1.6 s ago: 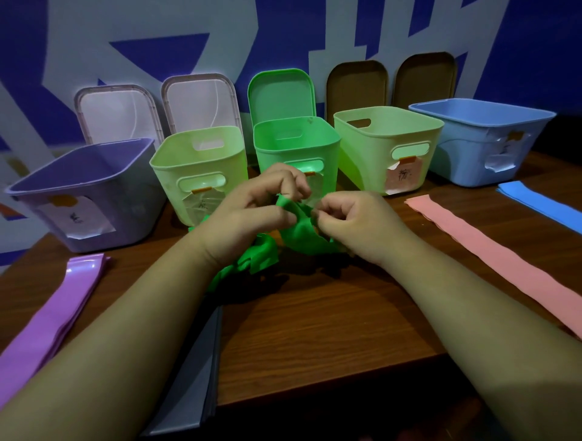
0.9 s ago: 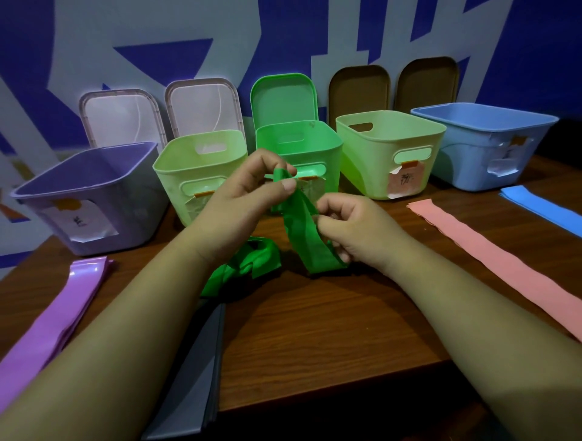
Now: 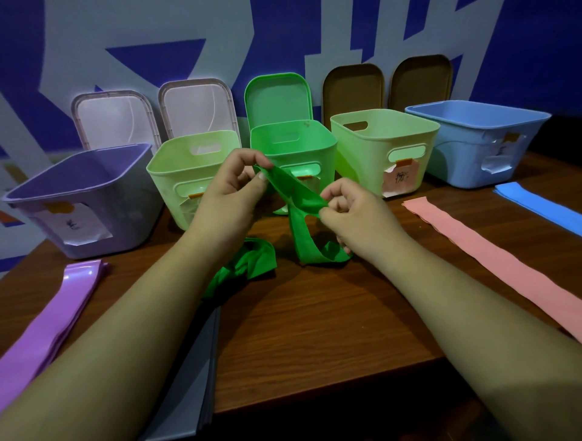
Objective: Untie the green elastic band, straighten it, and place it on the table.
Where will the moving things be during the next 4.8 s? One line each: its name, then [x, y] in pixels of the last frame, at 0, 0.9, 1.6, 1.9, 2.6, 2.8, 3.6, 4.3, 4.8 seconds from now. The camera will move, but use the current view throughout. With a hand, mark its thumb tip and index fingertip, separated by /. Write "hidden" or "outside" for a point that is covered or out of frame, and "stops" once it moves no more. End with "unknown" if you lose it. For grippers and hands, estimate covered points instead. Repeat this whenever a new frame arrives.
green elastic band: [302, 207] [301, 230] [307, 252] [309, 245] [311, 248] [322, 226] [322, 123] [353, 265] [351, 304]
left hand: [266, 177]/[271, 170] [278, 227]/[275, 235] [285, 225]/[295, 238] [297, 223]/[292, 236] [322, 211]/[319, 200] [315, 156]/[314, 145] outside [296, 146]/[296, 143] [310, 208]/[310, 206]
right hand: [324, 210]/[322, 200] [369, 199]/[362, 187] [346, 187]/[340, 182] [344, 187]/[335, 187] [348, 187]/[338, 199] [336, 188]/[327, 187] [314, 227]/[301, 222] [368, 345]/[362, 290] [363, 381]/[357, 301]

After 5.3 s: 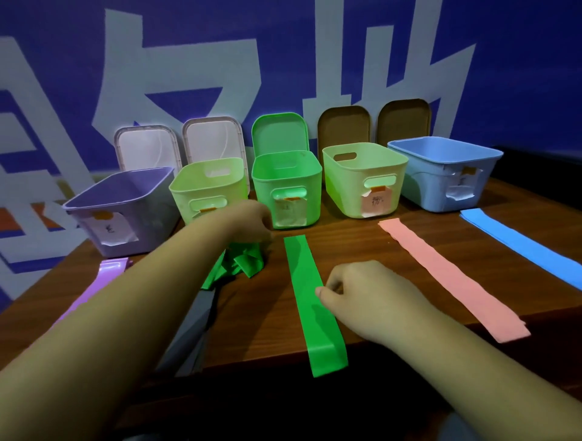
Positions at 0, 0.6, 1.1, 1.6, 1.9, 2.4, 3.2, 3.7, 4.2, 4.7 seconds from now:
green elastic band: hidden [232, 250] [249, 198] [255, 249] [260, 254] [258, 253] [260, 242] [240, 217] [272, 255] [268, 263]
left hand: [273, 236]/[268, 232] [222, 230]/[227, 228] [247, 163]/[253, 160] [265, 213]/[268, 221] [267, 225]/[268, 221] [264, 227]/[267, 220] [257, 214]/[258, 215] [177, 173]/[177, 171] [251, 211]/[256, 217] [265, 240]/[269, 236]
right hand: [314, 287]/[325, 297] [269, 234]/[272, 246] [271, 213]/[266, 235] [276, 214]/[269, 225] [274, 222]/[270, 235] [276, 220]/[271, 230] [280, 226]/[280, 237] [301, 222]/[309, 241] [307, 215]/[304, 229] [299, 212]/[295, 227]

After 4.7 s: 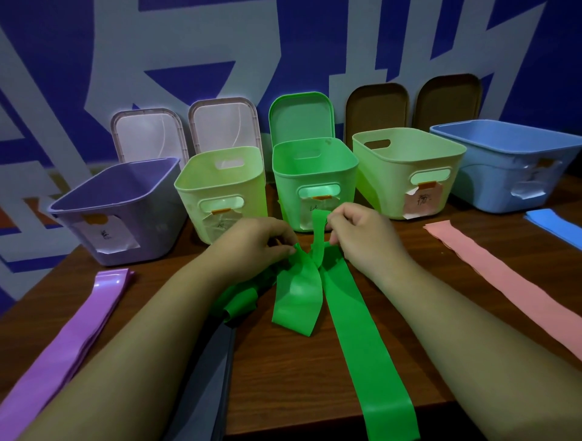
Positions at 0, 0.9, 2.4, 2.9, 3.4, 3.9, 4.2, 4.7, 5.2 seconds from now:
green elastic band: [300, 284] [303, 168] [361, 332] [367, 345] [364, 341] [365, 357] stops
green elastic band: hidden hidden hidden hidden hidden hidden [244, 265] [256, 265] [260, 269]
left hand: [291, 250]/[296, 244] [276, 67]/[287, 59] [317, 216]/[319, 211] [322, 235]/[322, 235] [324, 236]/[320, 236] [278, 231]/[277, 233] [244, 257]/[255, 245] [257, 237]/[261, 234] [259, 244]/[267, 240]
right hand: [334, 216]/[329, 235] [313, 209]/[300, 206] [372, 420]/[373, 336] [384, 431]/[374, 344] [378, 412]/[378, 337] [353, 309]/[361, 325] [294, 265]/[303, 283] [264, 245]/[264, 255] [263, 250]/[279, 268]

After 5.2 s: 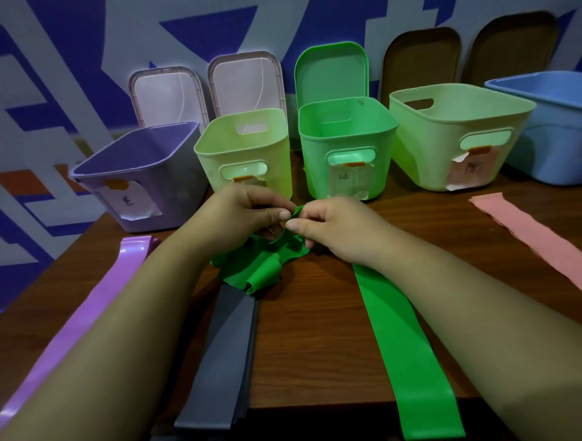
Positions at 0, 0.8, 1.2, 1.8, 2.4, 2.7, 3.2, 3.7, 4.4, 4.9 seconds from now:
green elastic band: [284, 241] [289, 213] [292, 216] [282, 228] [286, 228] [289, 227] [287, 232] [282, 222] [279, 209] [293, 192]
left hand: [283, 214]/[292, 210] [281, 198]/[283, 197] [292, 204]/[298, 188] [287, 206]/[292, 190] [288, 202]/[298, 196] [287, 200]/[296, 197] [290, 204]/[297, 198] [281, 183]/[290, 183] [275, 171]/[271, 159] [331, 94]/[321, 82]
right hand: [288, 220]/[305, 240] [301, 215]/[307, 236] [303, 200]/[308, 230] [299, 195]/[307, 231] [300, 195]/[298, 223] [303, 202]/[301, 228] [292, 205]/[312, 229] [308, 216]/[316, 227] [330, 189]/[337, 206] [298, 198]/[307, 209]

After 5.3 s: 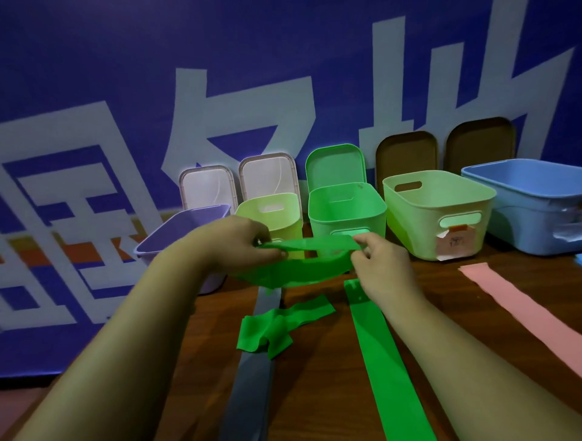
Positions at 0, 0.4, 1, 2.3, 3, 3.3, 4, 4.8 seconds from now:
green elastic band: [305, 266] [309, 293] [306, 293] [317, 216] [338, 266] [377, 336] [392, 376] [390, 378]
left hand: [284, 250]/[268, 244] [310, 281]/[306, 270] [320, 264]/[324, 255] [289, 126]/[290, 125] [299, 160]/[299, 158] [336, 216]/[333, 215] [349, 275]/[345, 275] [330, 284]/[323, 283]
right hand: [358, 251]/[354, 234] [349, 253]/[341, 239] [351, 252]/[341, 240] [316, 268]/[313, 259] [358, 344]/[354, 329] [395, 413]/[393, 350] outside/[406, 381] [394, 393]/[400, 358]

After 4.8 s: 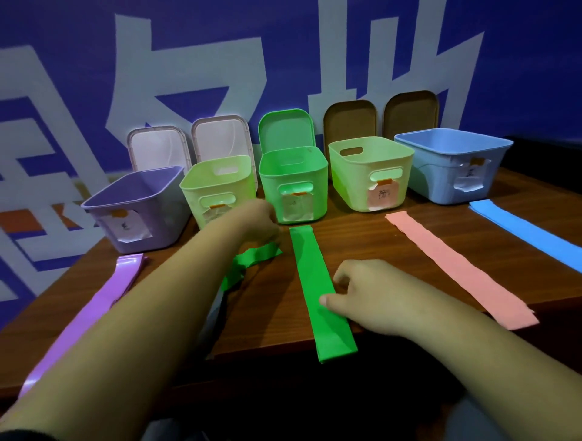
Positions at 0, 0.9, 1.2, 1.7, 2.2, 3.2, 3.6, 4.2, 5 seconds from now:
green elastic band: [244, 262] [242, 265] [241, 255] [254, 229] [266, 228] [274, 250] [276, 201] [276, 175] [300, 232]
left hand: [278, 231]/[272, 231] [256, 253]/[260, 243] [251, 227]/[258, 222] [254, 173]/[257, 175] [259, 205]/[256, 213] [280, 214]/[282, 204] [269, 136]/[271, 128] [257, 85]/[257, 80] [274, 150]/[268, 150]
right hand: [319, 295]/[329, 276] [279, 221]/[279, 232] [278, 226]/[275, 234] [270, 227]/[267, 225] [323, 190]/[309, 201] [308, 200]/[297, 206] [291, 194]/[288, 190] [275, 221]/[270, 216] [310, 283]/[304, 263]

